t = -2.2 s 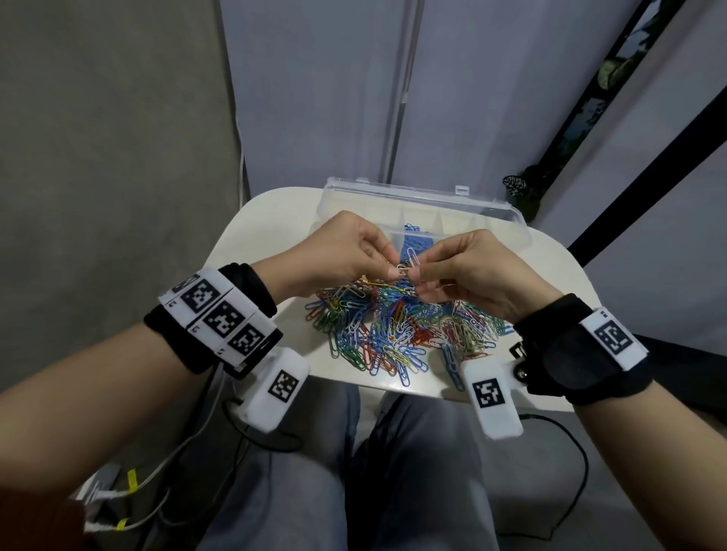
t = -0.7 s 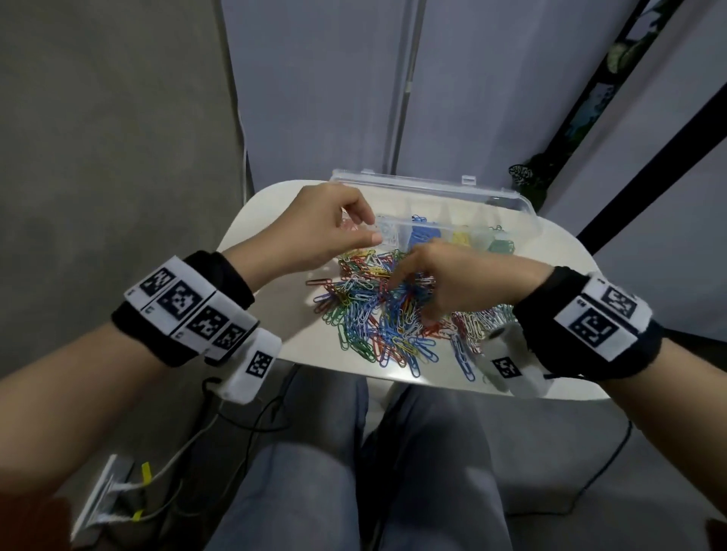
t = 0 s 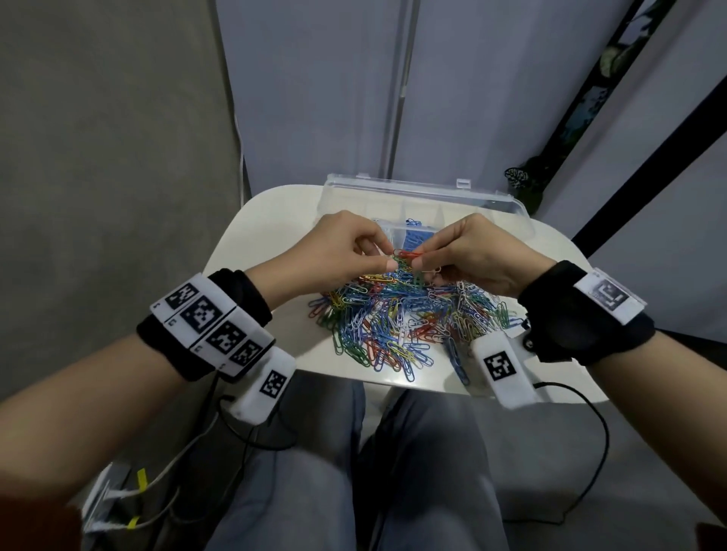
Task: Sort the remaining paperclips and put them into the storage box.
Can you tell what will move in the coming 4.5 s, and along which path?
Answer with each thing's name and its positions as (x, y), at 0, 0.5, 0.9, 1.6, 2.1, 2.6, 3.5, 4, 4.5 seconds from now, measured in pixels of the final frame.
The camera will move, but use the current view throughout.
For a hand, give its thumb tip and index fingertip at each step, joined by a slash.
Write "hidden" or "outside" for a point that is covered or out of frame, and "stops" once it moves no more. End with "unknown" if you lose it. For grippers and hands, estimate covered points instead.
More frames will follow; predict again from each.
red paperclip: (408, 255) (381, 229) hidden hidden hidden hidden hidden hidden hidden
green paperclip: (404, 266) (403, 262) (405, 261) (402, 263) (387, 274) (388, 270) (441, 209) hidden hidden
white paperclip: hidden hidden hidden hidden (424, 265) (429, 262) (505, 196) (521, 211) (395, 201)
left hand: (395, 266)/(391, 255) (375, 227)/(372, 230) (350, 198)/(340, 186) (390, 276)/(395, 267) (383, 291)/(401, 275) (382, 270)/(388, 265) (436, 203)/(434, 201) (503, 207)/(499, 198) (342, 178)/(322, 152)
right hand: (414, 270)/(414, 266) (415, 273)/(415, 262) (417, 271)/(416, 261) (420, 261)/(418, 245) (437, 268)/(435, 256) (444, 266)/(445, 255) (511, 203)/(515, 195) (529, 218)/(529, 207) (403, 201)/(403, 199)

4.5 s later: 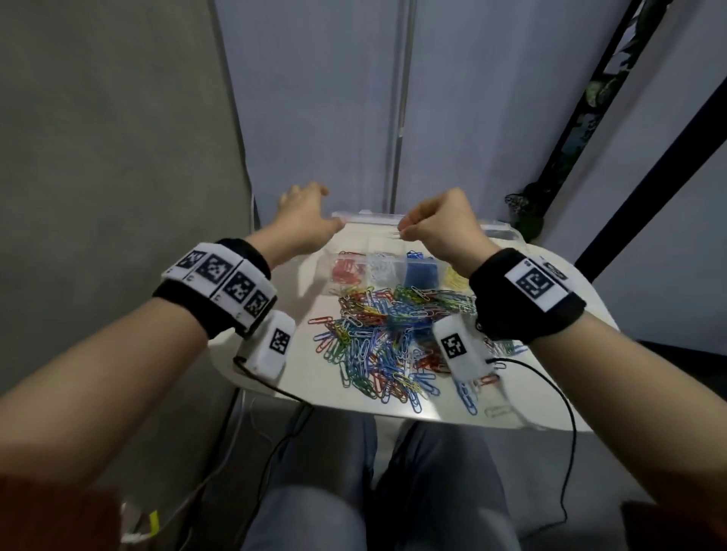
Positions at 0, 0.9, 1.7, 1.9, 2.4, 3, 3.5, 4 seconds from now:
white paperclip: hidden hidden hidden hidden hidden (474, 314) (469, 300) (416, 238)
left hand: (344, 217)/(325, 194) (341, 238)/(330, 215) stops
right hand: (402, 236)/(402, 234) (473, 318)/(457, 286) (462, 298)/(466, 299) (468, 297)/(471, 299) (489, 344)/(473, 329) (477, 318)/(476, 316) (468, 305)/(469, 305) (418, 243)/(421, 242)

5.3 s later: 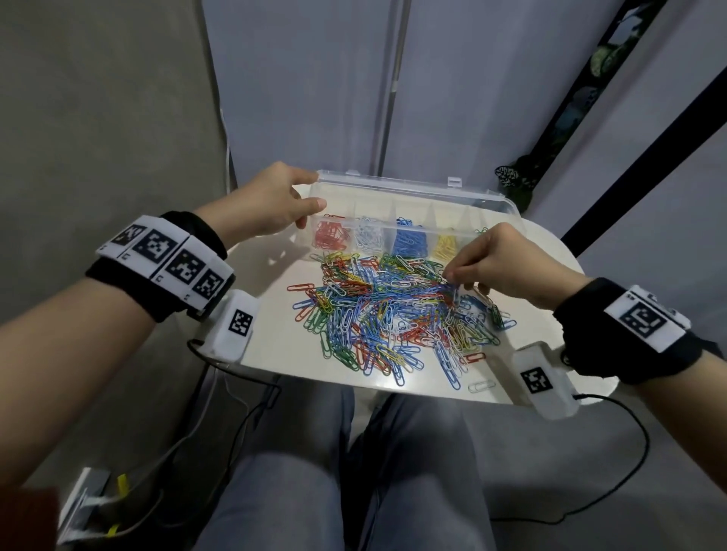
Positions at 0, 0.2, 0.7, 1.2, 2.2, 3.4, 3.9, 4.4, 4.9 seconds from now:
blue paperclip: (446, 281) (448, 285) (427, 200) hidden hidden hidden hidden hidden hidden
right hand: (450, 278)/(446, 277) (451, 283)/(453, 278) (437, 201)/(437, 199) (420, 289)/(399, 281) (415, 247)/(418, 247) (425, 238)/(426, 242) (411, 237)/(411, 234) (411, 277)/(412, 273) (460, 299)/(450, 282)

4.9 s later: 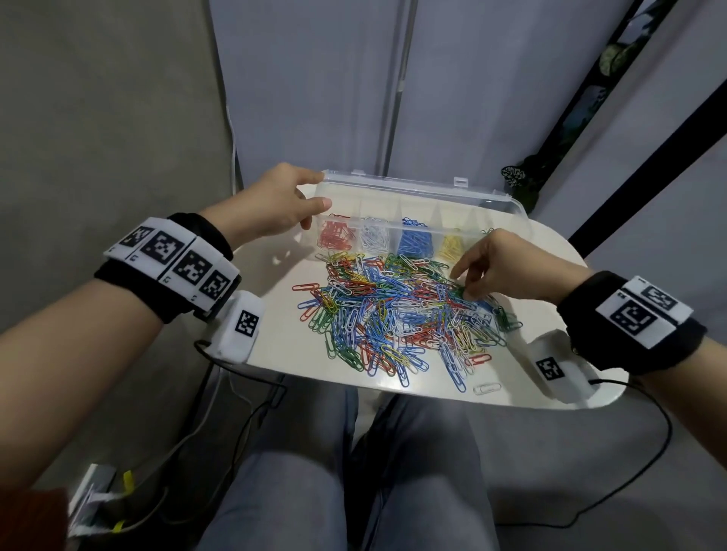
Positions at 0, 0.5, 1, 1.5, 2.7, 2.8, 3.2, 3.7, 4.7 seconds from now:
green paperclip: hidden (454, 284) (477, 229) hidden hidden hidden hidden hidden hidden
green paperclip: hidden hidden hidden hidden hidden hidden (487, 336) (512, 249) hidden
right hand: (466, 300)/(455, 283) (457, 294)/(461, 289) (481, 235)/(486, 230) (510, 264)/(520, 260) (509, 205)/(518, 199) (505, 228)/(516, 223) (494, 337)/(496, 330) (507, 240)/(505, 239) (491, 307)/(489, 299)

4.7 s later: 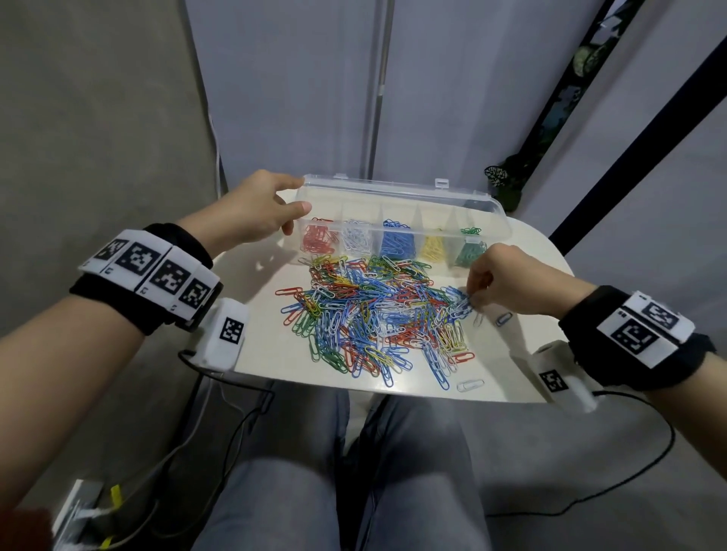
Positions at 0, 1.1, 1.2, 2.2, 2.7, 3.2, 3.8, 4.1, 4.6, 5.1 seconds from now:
white paperclip: (470, 303) (390, 198) (376, 197) hidden hidden hidden hidden hidden hidden hidden
white paperclip: hidden hidden hidden hidden (461, 296) (421, 211) hidden hidden hidden hidden
right hand: (473, 305)/(471, 297) (391, 201)/(395, 202) (376, 197)/(378, 198) (462, 319)/(447, 286) (460, 303)/(466, 296) (420, 216)/(427, 212) (446, 273)/(441, 259) (482, 330)/(481, 318) (475, 315)/(471, 311) (472, 387)/(459, 374)

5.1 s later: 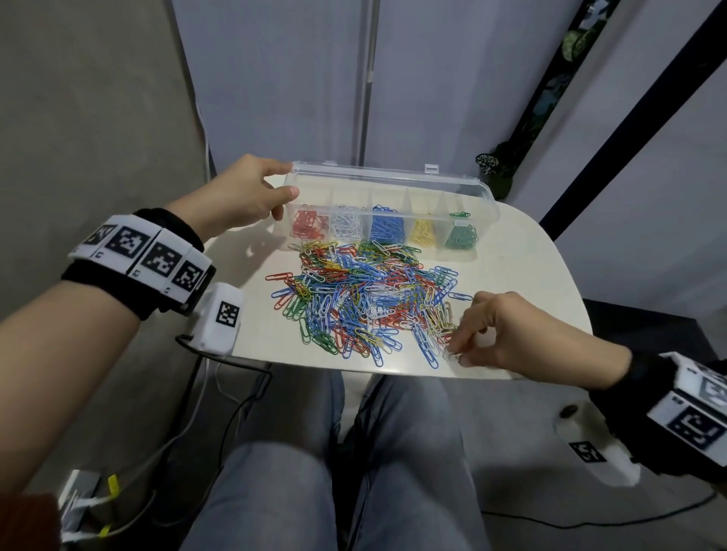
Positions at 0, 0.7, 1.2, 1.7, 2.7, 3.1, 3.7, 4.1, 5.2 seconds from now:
white paperclip: (459, 358) (433, 296) hidden hidden hidden hidden hidden hidden hidden
blue paperclips: hidden hidden hidden hidden hidden (442, 279) (453, 241) (396, 197) hidden
right hand: (460, 365)/(448, 353) (432, 298)/(436, 296) (344, 191)/(351, 181) (376, 258)/(354, 248) (441, 293)/(429, 265) (451, 282)/(449, 278) (444, 234)/(444, 228) (395, 179)/(401, 174) (445, 282)/(446, 275)

